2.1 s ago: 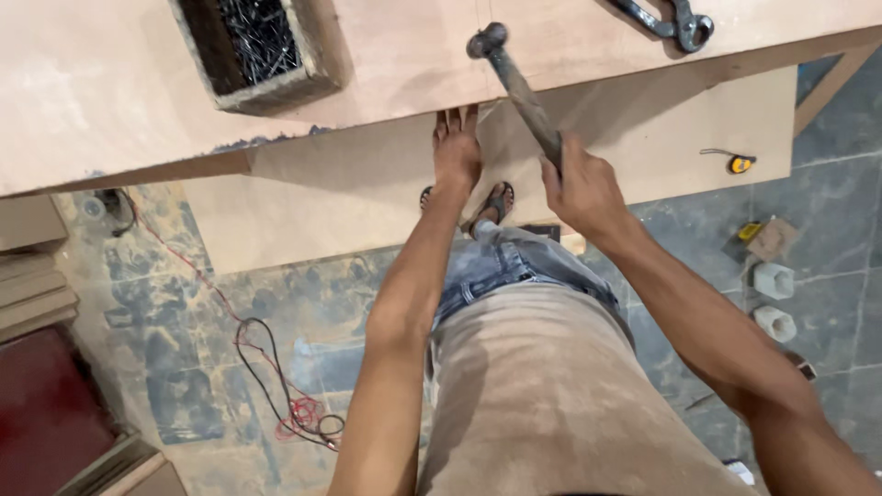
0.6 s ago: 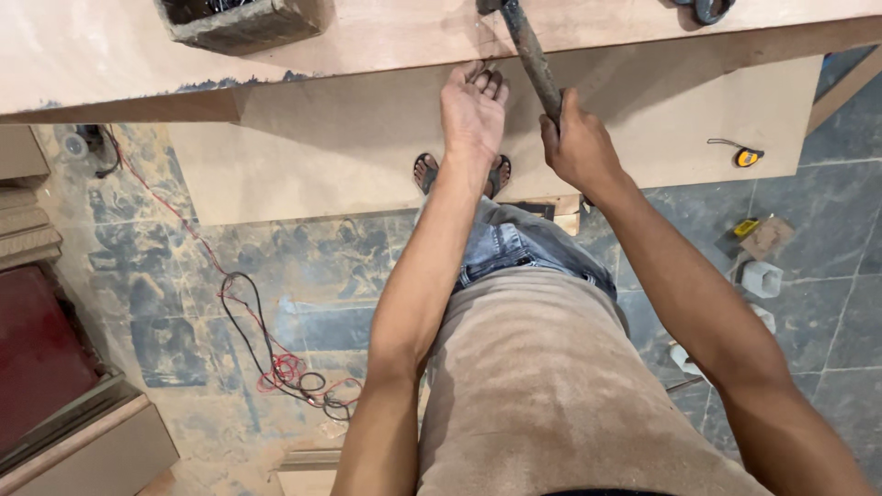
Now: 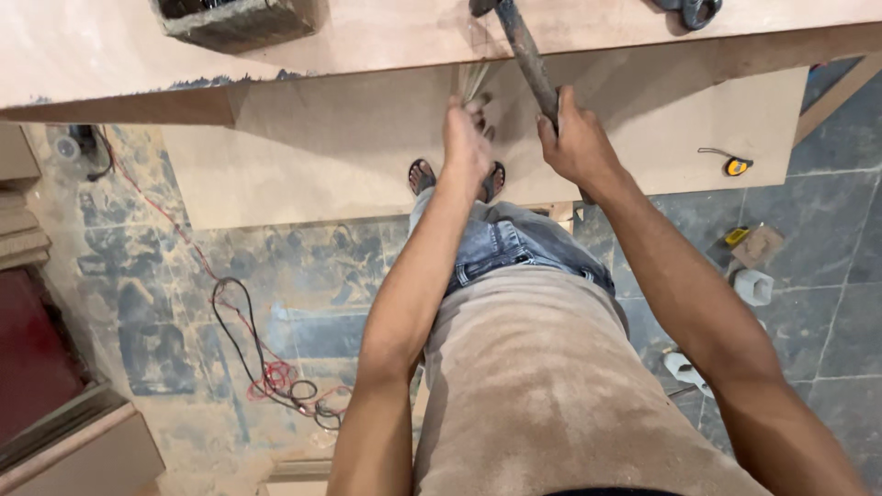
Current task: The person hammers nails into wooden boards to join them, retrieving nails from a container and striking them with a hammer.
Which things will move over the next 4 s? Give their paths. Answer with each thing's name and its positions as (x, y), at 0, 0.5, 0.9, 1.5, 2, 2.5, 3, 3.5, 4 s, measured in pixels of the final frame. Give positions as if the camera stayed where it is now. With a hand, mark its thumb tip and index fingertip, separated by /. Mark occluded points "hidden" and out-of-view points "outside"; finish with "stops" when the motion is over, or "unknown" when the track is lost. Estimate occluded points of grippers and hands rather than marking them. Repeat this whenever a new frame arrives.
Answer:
ball-peen hammer: (526, 58) (521, 41) (502, 53) (317, 29) (300, 24) (67, 120) outside outside outside
left hand: (456, 97)/(472, 84) (466, 7)/outside (432, 64)/(446, 74) outside outside outside outside outside outside
right hand: (541, 117)/(559, 100) (530, 99)/(540, 75) (493, 113)/(500, 114) (289, 79)/(311, 74) (276, 17)/(298, 16) (41, 76)/(83, 70) outside outside outside

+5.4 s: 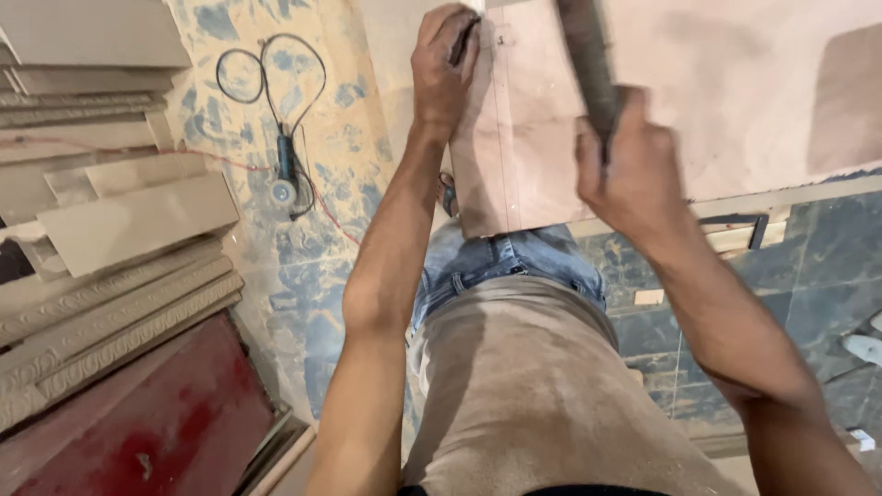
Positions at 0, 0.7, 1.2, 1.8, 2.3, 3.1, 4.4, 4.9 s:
ball-peen hammer: (593, 76) (563, 48) (572, 58) (602, 18) (574, 63) (638, 28) (565, 75) (540, 79)
left hand: (475, 39)/(469, 24) (476, 59)/(473, 46) (438, 58)/(461, 40) (447, 51)/(454, 70) (444, 35)/(452, 62) (448, 44)/(458, 64) (454, 51)/(481, 71) (445, 42)/(480, 54)
right hand: (585, 130)/(609, 111) (583, 134)/(608, 113) (568, 118)/(586, 107) (585, 62)/(583, 78) (568, 102)/(560, 115) (640, 20)/(613, 31) (575, 143)/(592, 102) (557, 150)/(577, 130)

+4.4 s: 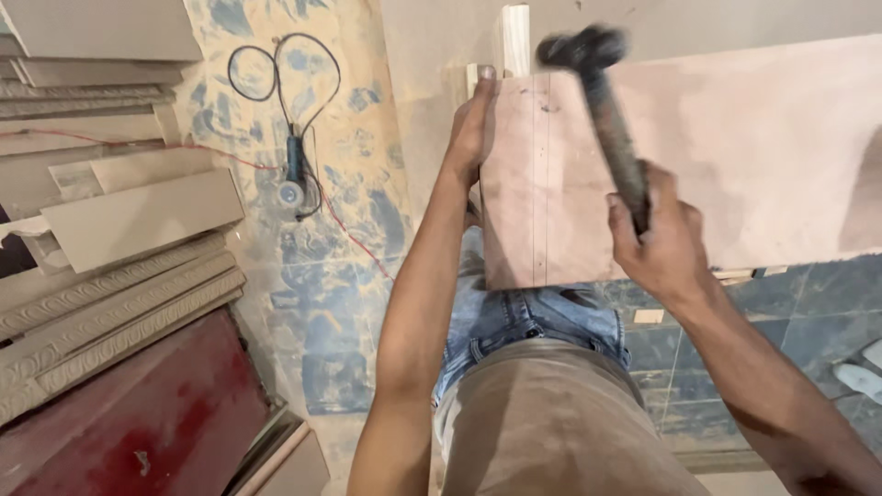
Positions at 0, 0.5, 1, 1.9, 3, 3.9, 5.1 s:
ball-peen hammer: (612, 131) (589, 159) (700, 182) (774, 281) (637, 213) (634, 234) outside
left hand: (488, 76)/(512, 91) (481, 68)/(513, 75) (481, 62)/(510, 72) (479, 61)/(508, 71) (494, 148)/(455, 114) (482, 149)/(446, 119) outside
right hand: (614, 200)/(637, 163) (595, 207)/(618, 188) (646, 231)/(646, 236) (614, 226)/(625, 235) (612, 227)/(628, 209) (598, 216)/(624, 200) outside

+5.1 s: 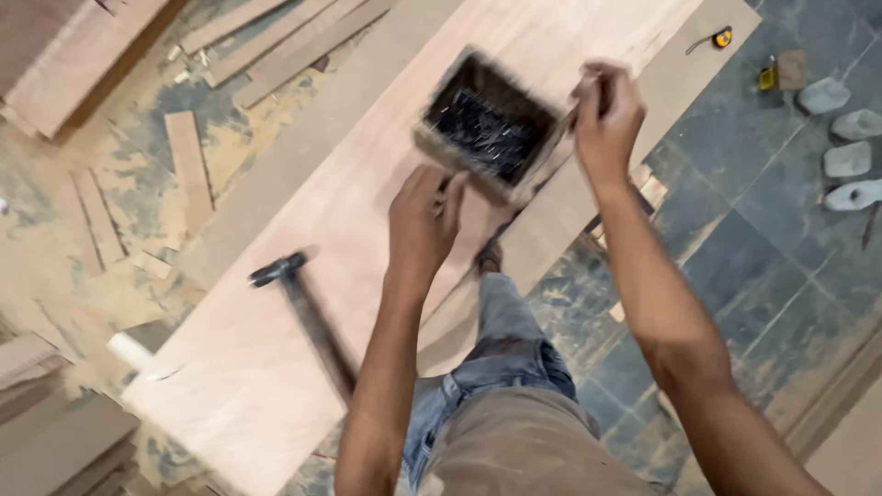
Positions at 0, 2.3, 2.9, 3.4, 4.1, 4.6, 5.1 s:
ball-peen hammer: (314, 328) (438, 477) outside outside outside outside outside
small steel nail: hidden (411, 456) (501, 464) (519, 474) (275, 468) stops
left hand: (449, 180)/(444, 185) (410, 464)/(410, 453) (504, 476)/(503, 467) (520, 485)/(516, 479) (277, 472)/(268, 473) (276, 462)/(268, 461) (281, 467)/(272, 467)
right hand: (579, 81)/(578, 71) (413, 406)/(417, 398) (519, 443)/(523, 441) (543, 463)/(547, 464) (401, 483)/(403, 473) outside/(391, 492) outside/(382, 479)

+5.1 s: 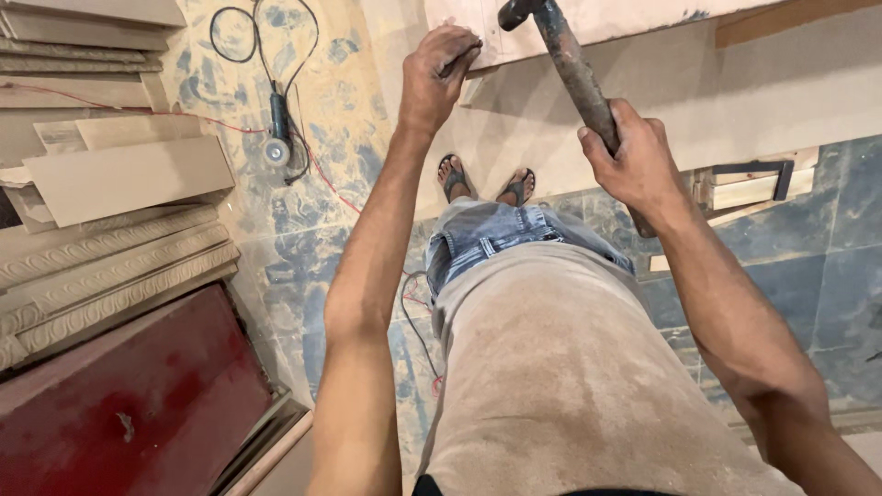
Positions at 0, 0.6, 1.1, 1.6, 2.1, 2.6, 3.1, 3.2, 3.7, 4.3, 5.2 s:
ball-peen hammer: (579, 90) (562, 68) (546, 84) (535, 84) (541, 76) (539, 67) (523, 88) (567, 78) (609, 88) (537, 92) (519, 107)
left hand: (474, 51)/(471, 40) (477, 53)/(473, 40) (477, 58)/(472, 46) (476, 58)/(472, 46) (477, 59)/(473, 48) (442, 55)/(415, 40) (444, 59)/(418, 49) (443, 58)/(417, 47) (440, 55)/(417, 44) (442, 57)/(425, 46) (444, 60)/(424, 51)
right hand: (585, 133)/(600, 124) (584, 135)/(608, 105) (572, 146)/(596, 127) (571, 140)/(593, 126) (571, 139)/(592, 123) (564, 133)/(587, 115) (557, 143)/(578, 132) (577, 150)/(597, 135) (583, 159)/(593, 153) (557, 145)/(571, 146) (542, 148)/(559, 149)

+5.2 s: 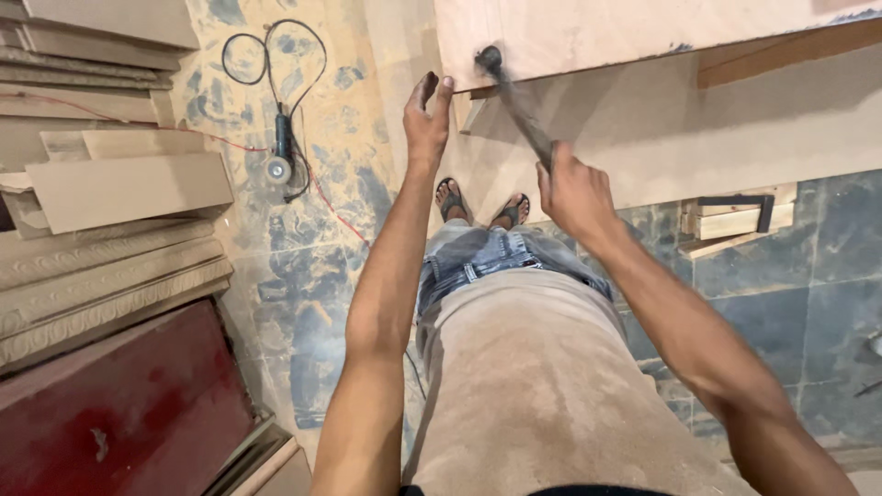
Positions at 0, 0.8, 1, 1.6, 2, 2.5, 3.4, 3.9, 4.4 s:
ball-peen hammer: (521, 117) (562, 108) (556, 87) (600, 122) (553, 122) (544, 127) (525, 107) (525, 85) (538, 113)
left hand: (450, 77)/(431, 70) (449, 74)/(425, 49) (448, 74)/(426, 46) (450, 78)/(435, 45) (447, 84)/(446, 48) (446, 89)/(448, 51) (451, 92)/(452, 57) (448, 86)/(447, 51) (451, 99)/(452, 64)
right hand: (542, 155)/(558, 157) (554, 160)/(567, 151) (561, 154)/(578, 131) (572, 163)/(598, 142) (562, 172)/(589, 132) (552, 174)/(566, 166) (539, 157)/(554, 141) (538, 151)/(555, 135) (545, 158)/(561, 140)

